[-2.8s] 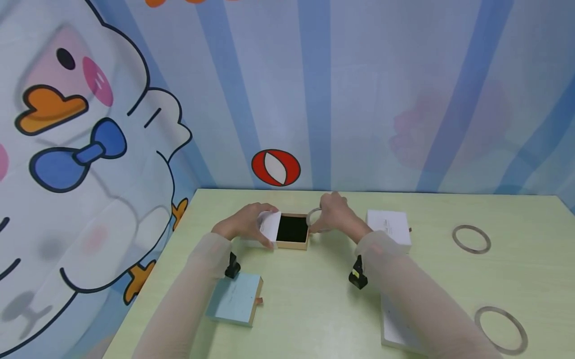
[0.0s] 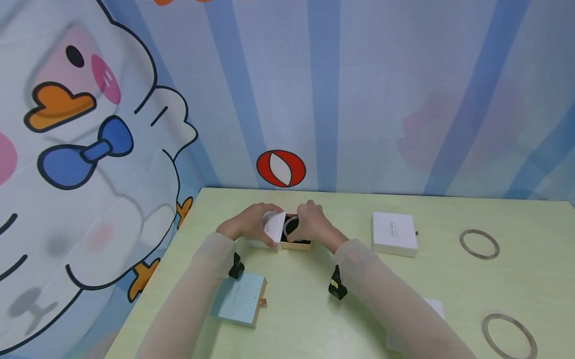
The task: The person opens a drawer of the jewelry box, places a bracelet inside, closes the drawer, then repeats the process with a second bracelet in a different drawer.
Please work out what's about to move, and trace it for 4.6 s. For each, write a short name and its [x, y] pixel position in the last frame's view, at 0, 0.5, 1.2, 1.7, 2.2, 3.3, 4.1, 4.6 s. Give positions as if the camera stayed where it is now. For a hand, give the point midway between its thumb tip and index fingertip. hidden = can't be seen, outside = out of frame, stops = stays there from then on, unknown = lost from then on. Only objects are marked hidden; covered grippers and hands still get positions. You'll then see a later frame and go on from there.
right hand: [292, 227] [292, 228] [290, 227] [289, 228] [292, 227] [313, 217] [315, 226] [316, 229]

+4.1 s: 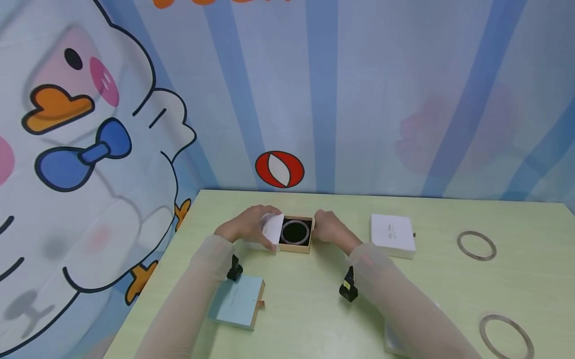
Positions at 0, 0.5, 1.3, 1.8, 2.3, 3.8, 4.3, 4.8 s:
right hand: [313, 228] [314, 231] [313, 232] [310, 232] [309, 231] [302, 231] [299, 230] [296, 230]

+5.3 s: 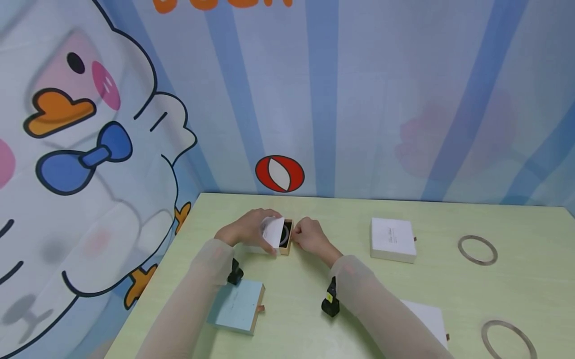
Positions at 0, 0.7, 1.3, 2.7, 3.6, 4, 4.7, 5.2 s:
left hand: [280, 231] [280, 231] [280, 231] [279, 231] [281, 230] [282, 226] [298, 225] [326, 242]
right hand: [295, 235] [293, 235] [290, 234] [286, 234] [288, 233] [295, 227] [308, 229] [331, 232]

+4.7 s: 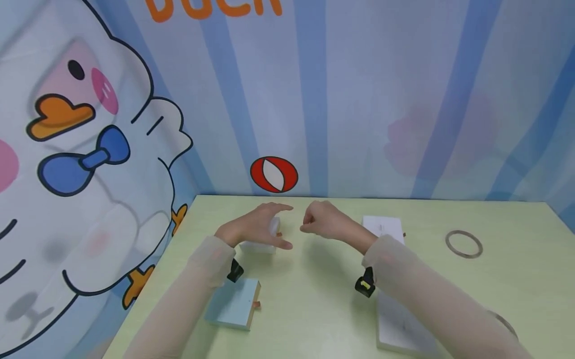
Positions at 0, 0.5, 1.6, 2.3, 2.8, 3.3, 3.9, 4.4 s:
left hand: [292, 223] [319, 239] [368, 269] [399, 300] [408, 310] [412, 317] stops
right hand: [301, 227] [323, 228] [390, 258] [425, 293] [426, 313] [425, 322] stops

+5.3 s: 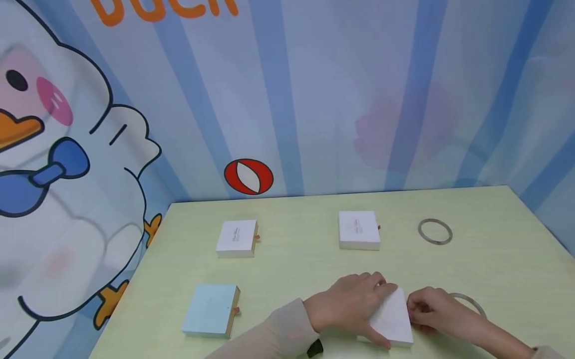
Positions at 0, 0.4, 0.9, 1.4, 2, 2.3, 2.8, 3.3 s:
right hand: [399, 307] [400, 308] [402, 308] [405, 308] [408, 309] [411, 309] [413, 309] [417, 309]

